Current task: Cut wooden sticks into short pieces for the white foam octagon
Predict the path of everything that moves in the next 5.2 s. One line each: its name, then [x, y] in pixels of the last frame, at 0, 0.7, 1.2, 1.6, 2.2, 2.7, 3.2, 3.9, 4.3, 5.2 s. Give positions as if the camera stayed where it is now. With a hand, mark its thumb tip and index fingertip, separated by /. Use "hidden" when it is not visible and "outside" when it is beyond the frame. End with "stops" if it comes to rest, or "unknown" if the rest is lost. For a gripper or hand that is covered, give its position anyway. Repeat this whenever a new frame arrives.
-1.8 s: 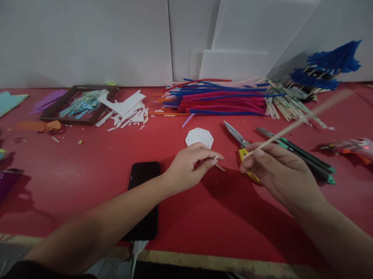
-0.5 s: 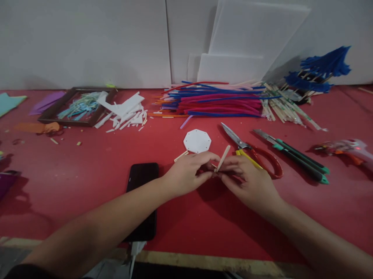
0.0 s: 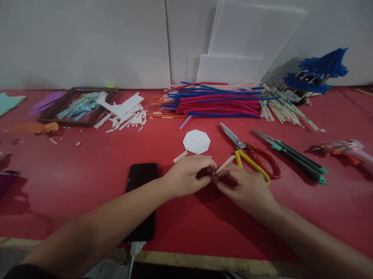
scissors with red and yellow handles: [244, 148] [244, 148] [244, 148] [244, 148] [242, 147] [255, 149] [271, 188] [264, 186] stops
right hand: [218, 175]/[216, 180] [216, 170]/[213, 176] [213, 172]/[212, 178] [215, 172]/[215, 181] [247, 159]/[241, 154] [264, 162]/[268, 158] [274, 195]/[276, 187] [275, 198]/[271, 187] [275, 196]/[272, 183] unknown

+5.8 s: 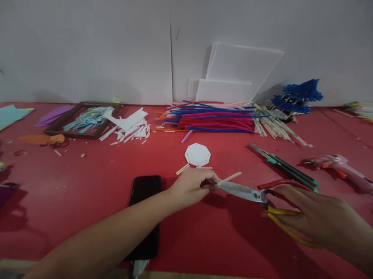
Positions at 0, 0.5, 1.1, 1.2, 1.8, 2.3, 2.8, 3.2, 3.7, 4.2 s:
scissors with red and yellow handles: [261, 197] [261, 196] [279, 186] [282, 179] [251, 160] [238, 178] [237, 186] stops
long wooden stick: [229, 179] [228, 178] [262, 143] [272, 132] [244, 126] [222, 152] [240, 169] [239, 167] [240, 168] [244, 170]
left hand: [212, 188]/[219, 189] [212, 188]/[220, 189] [214, 182]/[218, 181] [213, 182]/[218, 182] [196, 171]/[199, 161] [205, 168]/[204, 168] [211, 181]/[215, 184] [208, 180]/[215, 182] [203, 181]/[215, 183] [199, 184]/[215, 184]
right hand: [276, 208]/[272, 211] [277, 209]/[272, 203] [274, 199]/[277, 191] [275, 193]/[277, 186] [248, 168]/[253, 164] [236, 190]/[240, 175] [230, 193]/[241, 188] [240, 189]/[237, 186] [237, 188]/[236, 184] [233, 192]/[236, 187]

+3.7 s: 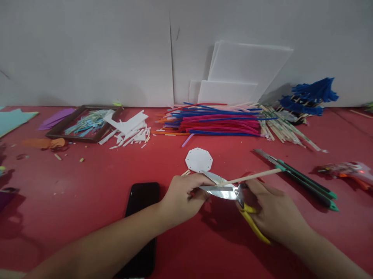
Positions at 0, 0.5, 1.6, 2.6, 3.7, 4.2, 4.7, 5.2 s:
scissors with red and yellow handles: [238, 195] [239, 196] [239, 195] [242, 201] [239, 196] stops
long wooden stick: [245, 178] [250, 181] [250, 181] [259, 190] [250, 180] [253, 182] [253, 181] [254, 185]
left hand: [204, 191]/[217, 194] [200, 194]/[218, 195] [201, 194]/[221, 196] [208, 193]/[225, 200] [214, 194]/[220, 195] [211, 194]/[218, 196] [206, 194]/[222, 197] [206, 195]/[222, 199]
right hand: [242, 198]/[241, 193] [238, 202]/[241, 197] [236, 199]/[242, 193] [244, 205]/[247, 201] [232, 201]/[245, 199] [230, 201]/[244, 198] [232, 201]/[245, 198] [233, 202]/[248, 200]

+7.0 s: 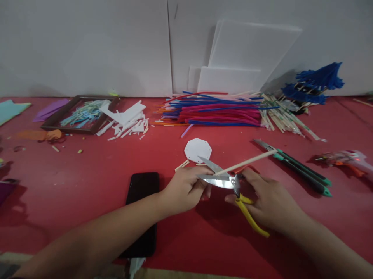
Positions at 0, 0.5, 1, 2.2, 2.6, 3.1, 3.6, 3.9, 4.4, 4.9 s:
scissors with red and yellow handles: [234, 183] [256, 156] [240, 159] [242, 162] stops
long wooden stick: [243, 164] [198, 131] [227, 161] [220, 185] [219, 185] [220, 184] [223, 189] [226, 186] [245, 182] [234, 172]
left hand: [207, 180]/[214, 190] [198, 152]/[199, 161] [211, 174]/[209, 183] [205, 189]/[205, 187] [207, 190]/[206, 188] [204, 188]/[206, 187] [204, 192]/[209, 194] [213, 187]/[213, 194] [221, 184]/[225, 188] [219, 187]/[218, 187]
right hand: [225, 192]/[238, 185] [248, 163]/[258, 170] [251, 171]/[249, 165] [225, 187]/[219, 185] [226, 187]/[219, 185] [225, 185]/[219, 184] [226, 191]/[220, 192] [226, 187]/[221, 188] [240, 173]/[230, 167] [227, 179]/[223, 182]

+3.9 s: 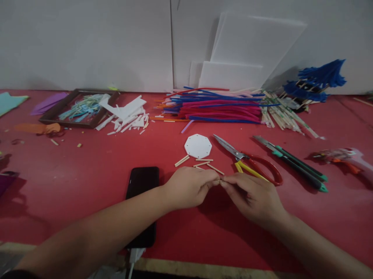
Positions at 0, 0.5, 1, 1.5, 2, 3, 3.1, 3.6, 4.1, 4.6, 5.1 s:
scissors with red and yellow handles: [241, 157] [241, 157] [241, 157] [241, 157] [241, 157] [241, 157] [241, 157] [241, 157] [241, 157] [255, 156] [283, 194]
long wooden stick: [224, 181] [243, 177] [233, 167] [222, 172] [221, 177] [219, 180] [219, 182] [223, 180] stops
left hand: [211, 181]/[211, 189] [219, 179]/[224, 182] [217, 182]/[217, 182] [215, 183]/[215, 184] [213, 183]/[216, 178] [222, 189]/[217, 185] [222, 190]/[217, 186] [220, 189]/[219, 187] stops
right hand: [225, 181]/[220, 183] [239, 168]/[229, 162] [226, 174]/[222, 177] [223, 181]/[216, 182] [221, 180]/[214, 184] [215, 182]/[215, 190] [216, 182]/[215, 190] [216, 181]/[220, 194] [253, 167]/[254, 163] [259, 165]/[273, 164] [278, 207]/[287, 194]

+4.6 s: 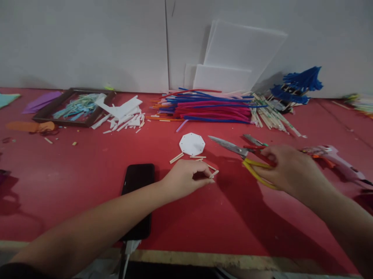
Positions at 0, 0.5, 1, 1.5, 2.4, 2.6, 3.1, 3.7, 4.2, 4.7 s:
scissors with red and yellow handles: [244, 153] [267, 186] [257, 187] [256, 186] [255, 186] [256, 183] [243, 146] [240, 167] [234, 169] [229, 175]
long wooden stick: [214, 174] [215, 174] [215, 175] [215, 176] [215, 174] [220, 168] [226, 108] [209, 145] [205, 148] [214, 163]
short wooden stick piece: hidden hidden hidden hidden hidden hidden [206, 176] [198, 172] [198, 172] hidden
left hand: [213, 182]/[210, 182] [211, 182]/[210, 182] [212, 183]/[211, 183] [212, 183]/[211, 184] [211, 182]/[211, 182] [211, 178]/[211, 178] [202, 176]/[201, 177] [197, 154]/[197, 158] [203, 159]/[198, 162] [205, 170]/[206, 174]
right hand: [248, 162]/[260, 161] [263, 198]/[272, 187] [256, 196]/[264, 189] unknown

